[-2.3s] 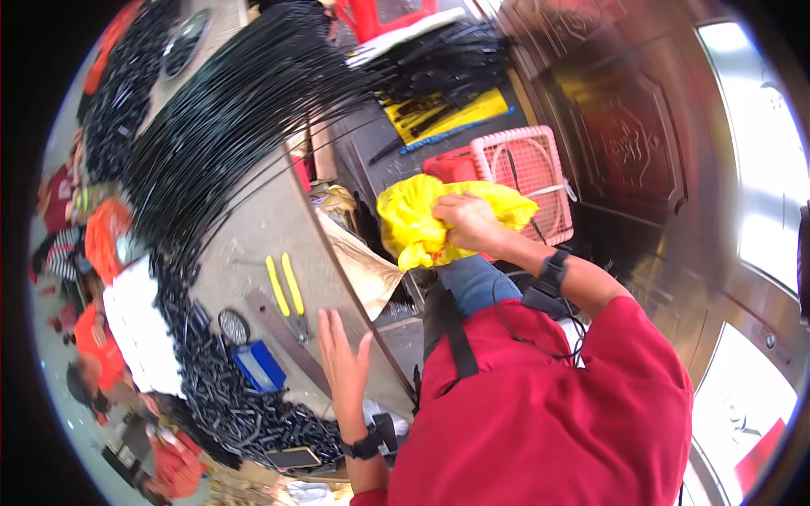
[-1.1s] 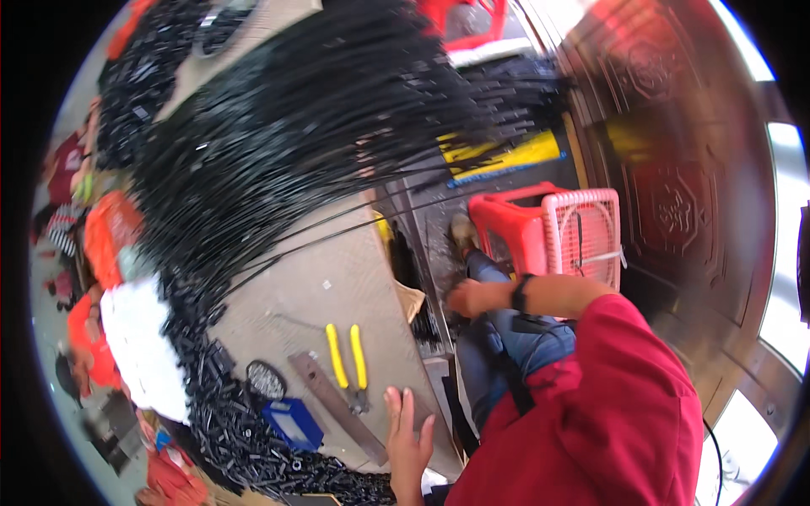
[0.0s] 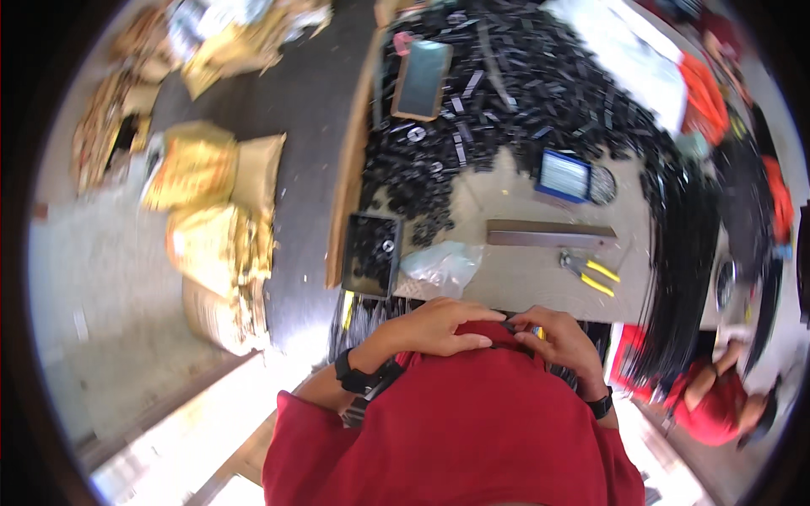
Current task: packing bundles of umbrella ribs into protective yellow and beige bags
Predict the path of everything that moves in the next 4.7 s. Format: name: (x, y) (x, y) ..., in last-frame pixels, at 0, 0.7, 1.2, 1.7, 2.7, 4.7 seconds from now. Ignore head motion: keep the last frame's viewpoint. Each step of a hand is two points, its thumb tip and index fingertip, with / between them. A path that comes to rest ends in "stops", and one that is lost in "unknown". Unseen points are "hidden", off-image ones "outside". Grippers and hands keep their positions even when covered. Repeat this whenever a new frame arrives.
left hand: (486, 344)/(501, 318) (449, 375)/(443, 369) (480, 389)/(477, 386) (449, 384)/(449, 380) (425, 430)/(426, 424) (106, 330)/(111, 325)
right hand: (520, 337)/(517, 325) (475, 283)/(470, 260) (474, 265)/(459, 228) (551, 493)/(564, 487) outside/(211, 491) (138, 276)/(136, 276)

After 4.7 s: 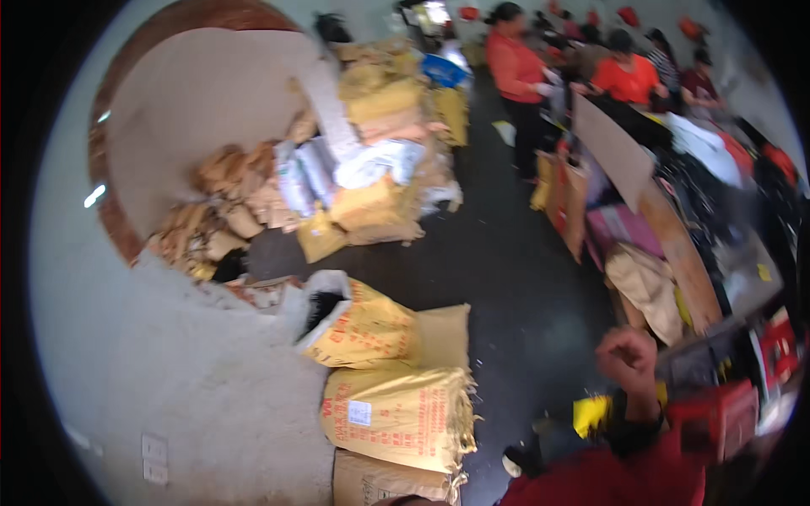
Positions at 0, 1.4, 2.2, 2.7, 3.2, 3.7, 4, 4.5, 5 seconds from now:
beige sack with handwriting: (645, 291) (645, 291) (644, 282) (648, 296) (623, 290) (537, 257) (543, 231) (543, 236) (499, 283)
left hand: (497, 505)/(509, 489) (488, 332)/(489, 332) (514, 356)/(501, 347) (522, 366)/(507, 356) (523, 309)/(516, 314) (525, 233)/(529, 234) (525, 222)/(527, 222) (424, 219)/(416, 213) (395, 236)/(390, 228)
right hand: (606, 358)/(608, 354) (611, 322)/(614, 324) (604, 270)/(615, 266) (617, 283)/(622, 275) (610, 283)/(609, 277) (576, 261)/(576, 265) (590, 331)/(591, 336) (592, 334)/(592, 350) (579, 358)/(575, 370)

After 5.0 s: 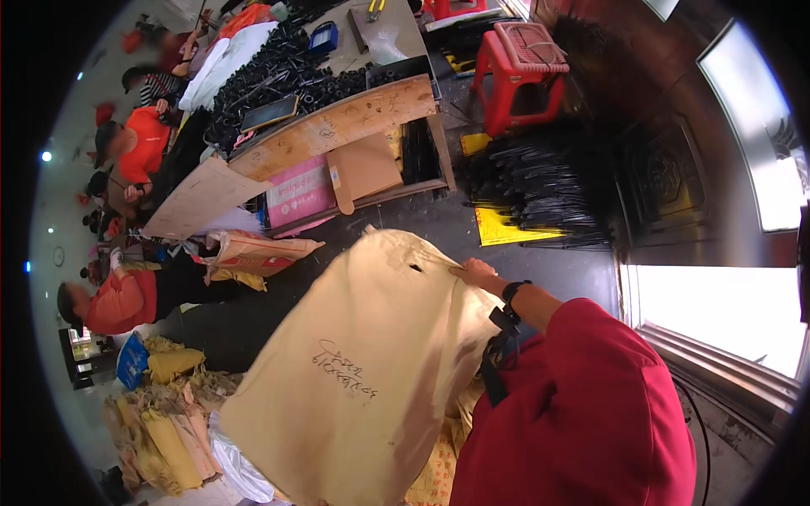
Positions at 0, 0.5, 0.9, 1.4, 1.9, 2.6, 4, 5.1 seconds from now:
beige sack with handwriting: (361, 373) (410, 376) (408, 374) (388, 373) (349, 321) (407, 354) (342, 334) (342, 334)
left hand: (329, 489)/(319, 491) (345, 486)/(335, 484) (331, 475)/(331, 477) (300, 471)/(298, 470) (317, 398)/(302, 392) (338, 413)/(332, 408) (370, 304)/(370, 302) (375, 264)/(376, 262)
right hand: (448, 272)/(459, 272) (494, 286)/(504, 281) (525, 293)/(533, 288) (528, 291)/(531, 289) (415, 355)/(389, 333) (454, 328)/(439, 319) (429, 167)/(436, 167) (424, 155)/(442, 139)

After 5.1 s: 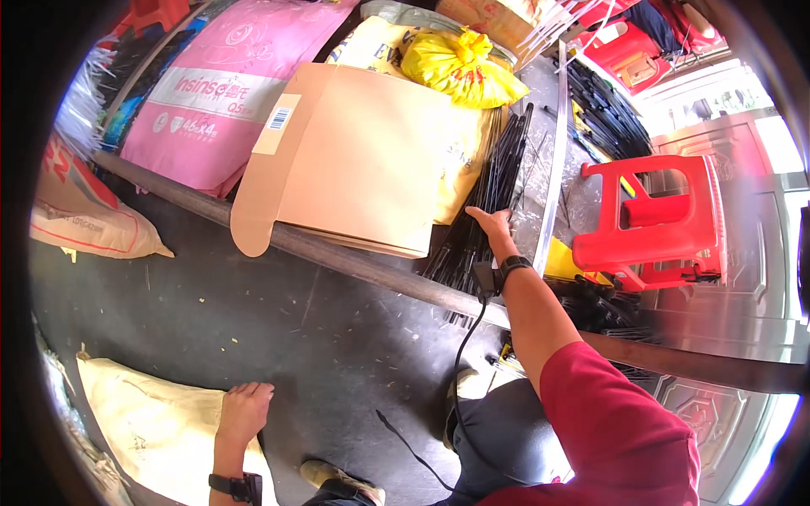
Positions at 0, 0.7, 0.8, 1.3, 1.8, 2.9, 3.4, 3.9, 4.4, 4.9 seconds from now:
bundle of black umbrella ribs: (487, 202) (490, 202) (491, 203) (500, 209) (525, 129) (136, 432) (155, 495) (183, 503) (186, 492) (178, 486)
left hand: (262, 397)/(265, 392) (232, 408)/(232, 405) (233, 413)/(232, 409) (229, 435)/(228, 432) (236, 443)/(233, 436) (253, 495)/(163, 440) outside/(140, 457) outside/(176, 482) outside/(179, 491) (243, 496)/(200, 461)
right hand: (469, 211)/(513, 208) (470, 212)/(510, 206) (471, 212)/(507, 207) (490, 213)/(512, 212) (513, 167)/(550, 141) (261, 429)/(193, 397) outside/(118, 454) outside outside/(155, 504) outside/(132, 490)

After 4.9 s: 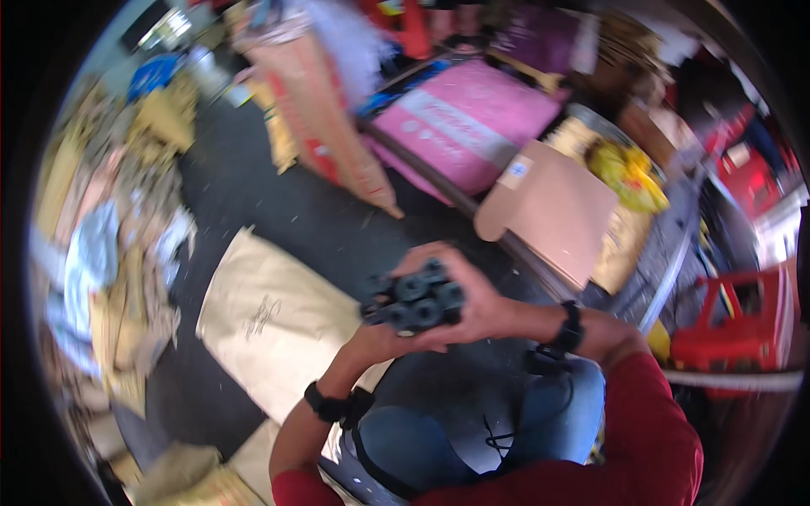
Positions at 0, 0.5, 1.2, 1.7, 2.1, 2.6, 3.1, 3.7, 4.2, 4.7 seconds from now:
beige sack with handwriting: (278, 326) (278, 326) (278, 326) (278, 326) (278, 326) (278, 326) (278, 326) (302, 349) (294, 355) (282, 374)
bundle of black umbrella ribs: (413, 301) (348, 336) (555, 152) (610, 290) stops
small black plastic part: hidden hidden hidden hidden hidden (588, 242) (550, 251) (481, 267) (548, 283) (518, 491)
left hand: (434, 344)/(431, 304) (440, 350)/(438, 305) (369, 357)/(370, 340) (355, 373)/(353, 362) (365, 378)/(365, 369) (361, 404)/(359, 396) (338, 422)/(326, 413) (348, 417)/(344, 404) (294, 433)/(291, 418) (223, 453)/(220, 426)
right hand: (417, 346)/(409, 265) (367, 366)/(360, 330) (578, 194)/(557, 158) (587, 329)/(582, 321) (593, 320)/(583, 296) (587, 247)/(587, 247) (609, 227)/(610, 227) (491, 256)/(485, 253) (559, 276)/(549, 267) (546, 476)/(552, 463)

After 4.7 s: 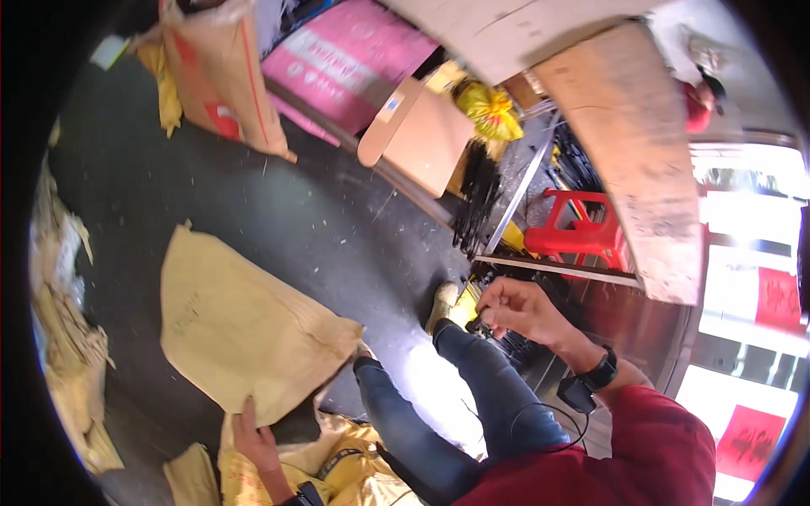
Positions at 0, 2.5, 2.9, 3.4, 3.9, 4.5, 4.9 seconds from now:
beige sack with handwriting: (251, 329) (351, 339) stops
flat yellow bag: (466, 304) (466, 304) (466, 304) (466, 304) (477, 332) (471, 330) (460, 331)
left hand: (258, 421)/(247, 399) (470, 371)/(461, 371) (450, 338)/(443, 340) (476, 348)/(472, 346) (497, 348)/(494, 350) (492, 356)/(487, 360) (490, 363)/(485, 368)
right hand: (487, 314)/(485, 311) (510, 393)/(502, 396) (503, 372)/(494, 371) (505, 363)/(501, 364) (530, 374)/(525, 372) (572, 299)/(576, 293) (556, 277)/(557, 270)

